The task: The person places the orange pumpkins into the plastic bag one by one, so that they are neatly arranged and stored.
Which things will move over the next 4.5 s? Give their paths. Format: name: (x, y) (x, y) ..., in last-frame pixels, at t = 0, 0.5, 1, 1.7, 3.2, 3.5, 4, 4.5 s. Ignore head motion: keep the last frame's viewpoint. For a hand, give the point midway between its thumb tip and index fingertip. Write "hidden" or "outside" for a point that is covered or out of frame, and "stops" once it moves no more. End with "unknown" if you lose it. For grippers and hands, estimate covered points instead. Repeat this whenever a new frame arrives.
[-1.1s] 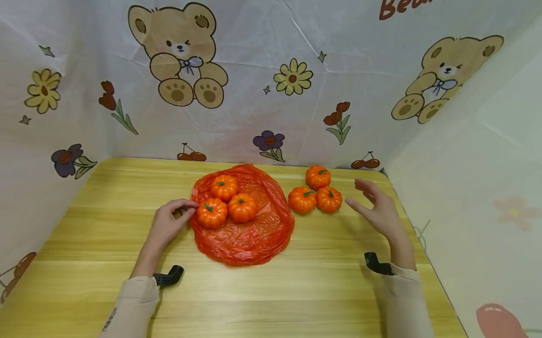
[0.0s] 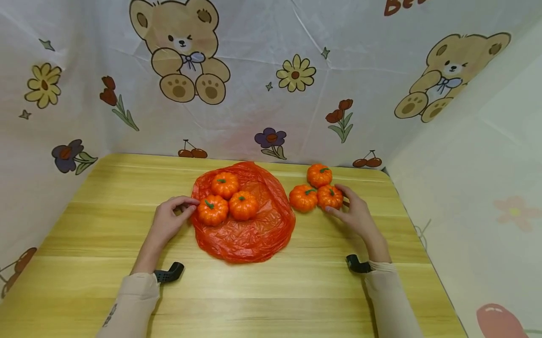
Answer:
small orange pumpkin: (329, 197) (329, 197) (333, 195) (338, 186) (263, 212) (250, 214) (238, 218) (237, 223)
right hand: (335, 197) (334, 197) (338, 194) (343, 186) (266, 212) (254, 215) (242, 218) (241, 223)

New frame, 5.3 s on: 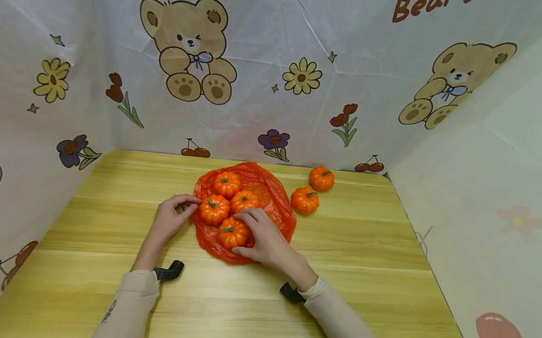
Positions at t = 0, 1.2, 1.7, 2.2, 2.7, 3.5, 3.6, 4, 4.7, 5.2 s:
orange pumpkin with long stem: (305, 201) (305, 201) (305, 201) (305, 201) (305, 201) (304, 201) (304, 202) (306, 199) (285, 209) (272, 221)
right hand: (236, 234) (256, 213) (283, 197) (314, 189) (311, 195) (308, 200) (308, 200) (309, 197) (286, 208) (273, 220)

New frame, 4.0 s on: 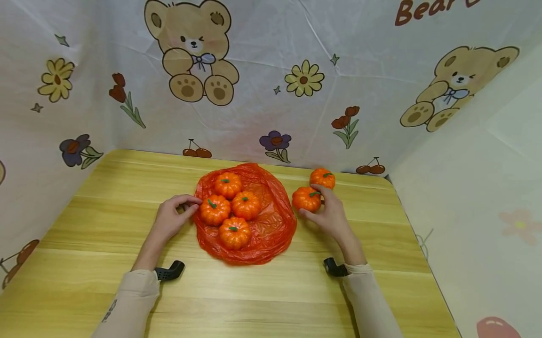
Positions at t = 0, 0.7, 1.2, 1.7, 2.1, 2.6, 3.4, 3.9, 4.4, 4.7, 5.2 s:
orange pumpkin with long stem: (307, 200) (286, 210) (273, 222) (267, 228) stops
right hand: (309, 199) (287, 209) (274, 222) (269, 228) (269, 229) (269, 230) (271, 229) (275, 224) (295, 203) (316, 186) (337, 170)

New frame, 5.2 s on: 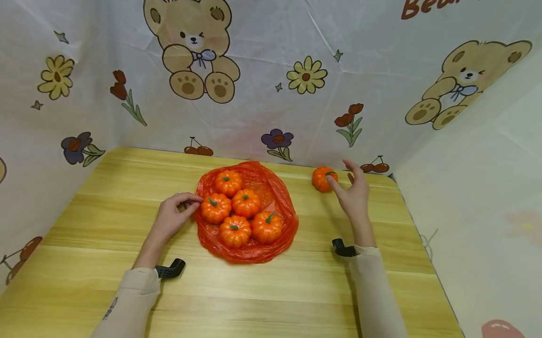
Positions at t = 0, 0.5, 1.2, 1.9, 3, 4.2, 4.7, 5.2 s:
small orange pumpkin: (324, 179) (324, 179) (323, 180) (320, 180) (287, 167) (267, 181) (266, 184) (265, 186)
right hand: (340, 169) (334, 171) (326, 178) (324, 177) (290, 167) (269, 180) (268, 183) (271, 184)

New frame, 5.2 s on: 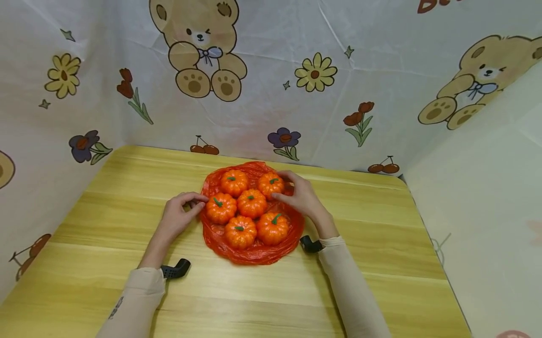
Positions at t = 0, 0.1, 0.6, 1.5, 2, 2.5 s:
right hand: (277, 185) (278, 184) (281, 180) (312, 189) (342, 202) (349, 207)

